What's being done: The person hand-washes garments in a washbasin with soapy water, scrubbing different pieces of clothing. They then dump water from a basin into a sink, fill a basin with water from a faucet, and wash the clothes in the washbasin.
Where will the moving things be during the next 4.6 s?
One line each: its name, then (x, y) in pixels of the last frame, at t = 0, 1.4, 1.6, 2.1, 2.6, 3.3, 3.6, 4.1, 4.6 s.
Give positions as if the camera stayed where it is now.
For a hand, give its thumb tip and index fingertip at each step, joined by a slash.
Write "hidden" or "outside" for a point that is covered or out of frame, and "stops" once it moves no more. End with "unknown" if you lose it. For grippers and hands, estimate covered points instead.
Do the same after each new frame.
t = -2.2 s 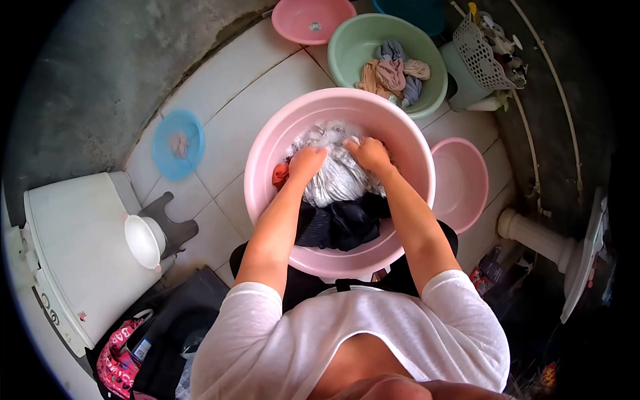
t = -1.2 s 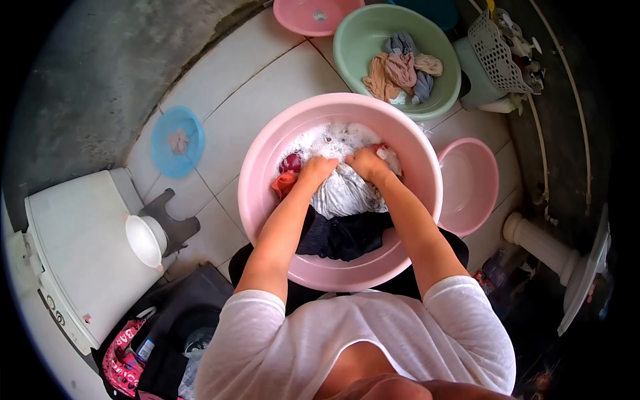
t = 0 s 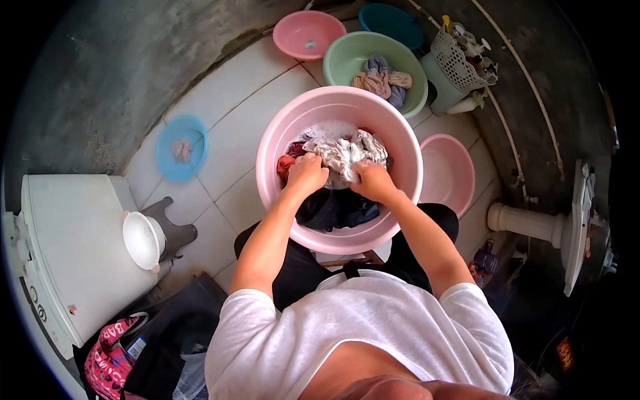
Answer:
mauve garment: hidden outside outside (202, 288) (218, 274) (234, 194) (186, 234) outside outside
left hand: (324, 169)/(321, 160) outside outside outside/(144, 393) (155, 333)/(147, 309) (171, 290)/(182, 267) outside/(153, 395) unknown
right hand: (352, 184)/(356, 171) (355, 174)/(357, 166) (357, 171)/(357, 156) (212, 373)/(173, 333) (246, 388)/(220, 379) (206, 273)/(212, 259) (237, 397)/(206, 384) unknown

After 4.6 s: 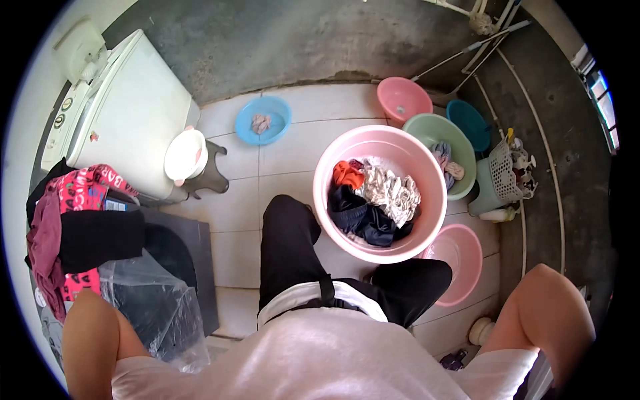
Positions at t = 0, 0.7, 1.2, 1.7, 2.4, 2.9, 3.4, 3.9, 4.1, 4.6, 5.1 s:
white patterned shirt: (390, 194) (390, 194) (400, 173) (389, 196) (384, 194) (387, 171) (375, 175) (395, 162) (416, 150) (394, 177) (390, 177)
left hand: (295, 296)/(309, 257) (268, 165)/(311, 123) (378, 154)/(386, 162) (373, 183)/(380, 188) (381, 169)/(397, 177) (380, 170)/(380, 180) (380, 188)/(387, 194) (411, 168)/(417, 165) (429, 160)/(437, 154) (388, 175)/(395, 185) (376, 179)/(379, 184)

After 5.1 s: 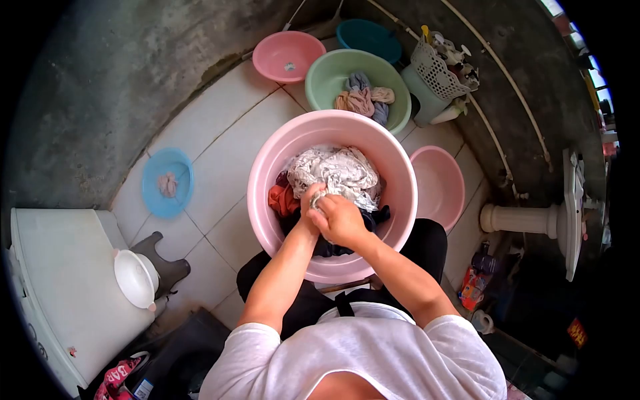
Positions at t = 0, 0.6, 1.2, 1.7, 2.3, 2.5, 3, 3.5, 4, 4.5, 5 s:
white patterned shirt: (334, 175) (331, 177) (335, 197) (351, 201) (349, 204) (351, 213) (386, 213) (355, 207) (388, 197) (403, 189) (393, 197)
left hand: (320, 184)/(327, 187) (320, 173)/(335, 172) (328, 182)/(334, 181) (314, 168)/(322, 174) (320, 173)/(329, 178) (324, 188)/(323, 185) (304, 188)/(305, 142) (300, 153)/(302, 137) (296, 147)/(283, 101) (395, 138)/(396, 133) (332, 156)/(314, 146)
right hand: (318, 204)/(323, 199) (336, 203)/(337, 178) (336, 179)/(337, 180) (316, 220)/(313, 205) (339, 168)/(342, 167) (361, 195)/(359, 176) (443, 156)/(440, 142) (393, 221)/(395, 203) (447, 150)/(438, 134) (435, 179)/(423, 144) (442, 151)/(431, 148)

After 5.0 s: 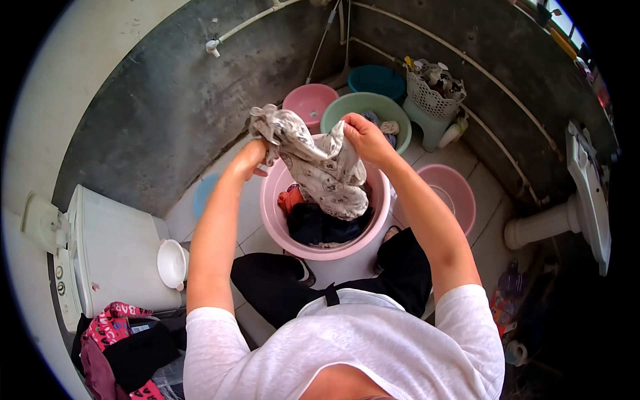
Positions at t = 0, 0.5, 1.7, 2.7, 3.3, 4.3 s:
white patterned shirt: (320, 165) (322, 170) (270, 99) (311, 176) stops
left hand: (273, 140)/(275, 142) (314, 127)/(316, 119) (189, 53)/(203, 42) (314, 175)/(329, 182) (304, 185)/(317, 182) (333, 191)/(334, 185)
right hand: (339, 127)/(336, 129) (329, 141)/(332, 133) outside (291, 210)/(297, 202) (298, 186)/(304, 190) (317, 186)/(333, 170)

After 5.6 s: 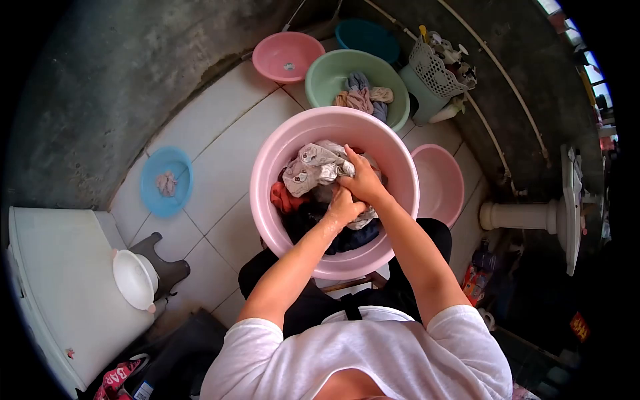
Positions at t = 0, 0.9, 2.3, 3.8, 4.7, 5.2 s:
white patterned shirt: (322, 172) (326, 181) (350, 194) (321, 174) (328, 180) (322, 178)
left hand: (360, 193)/(354, 176) (318, 177)/(325, 169) (304, 177)/(318, 172) (318, 177)/(309, 165) (326, 175)/(336, 178) (314, 177)/(327, 176)
right hand: (337, 182)/(345, 148) (324, 174)/(331, 172) (305, 196)/(311, 193) (332, 165)/(336, 151) (317, 225)/(317, 213) (313, 198)/(317, 185)

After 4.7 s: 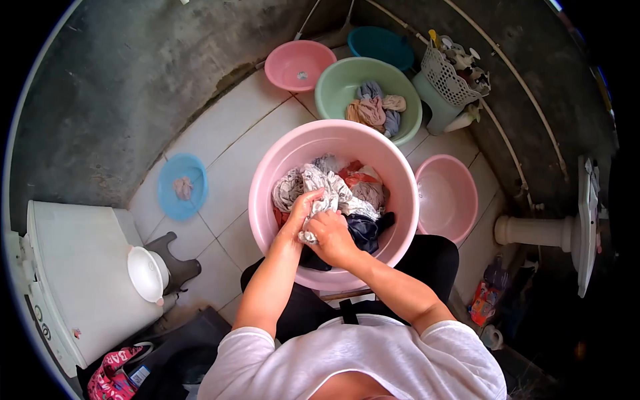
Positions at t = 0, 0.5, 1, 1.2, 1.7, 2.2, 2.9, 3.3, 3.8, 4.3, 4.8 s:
white patterned shirt: (322, 194) (317, 191) (318, 194) (317, 189) (314, 191) (319, 194) (327, 187) (329, 200) (329, 196) (337, 202) (337, 204)
left hand: (322, 188)/(332, 192) (312, 189)/(324, 189) (318, 194)/(330, 194) (318, 190)/(330, 189) (356, 214)/(357, 204) (315, 190)/(329, 191) (361, 211)/(359, 201) (309, 187)/(324, 187) (315, 191)/(320, 192) (312, 179)/(324, 176) (312, 180)/(328, 179)
right hand: (308, 237)/(308, 225) (304, 211)/(309, 199) (306, 225)/(299, 211) (312, 211)/(306, 195) (334, 205)/(344, 172) (313, 208)/(315, 202) (336, 199)/(345, 166) (305, 241)/(302, 224) (319, 198)/(327, 198) (317, 226)/(312, 205) (342, 190)/(350, 170)

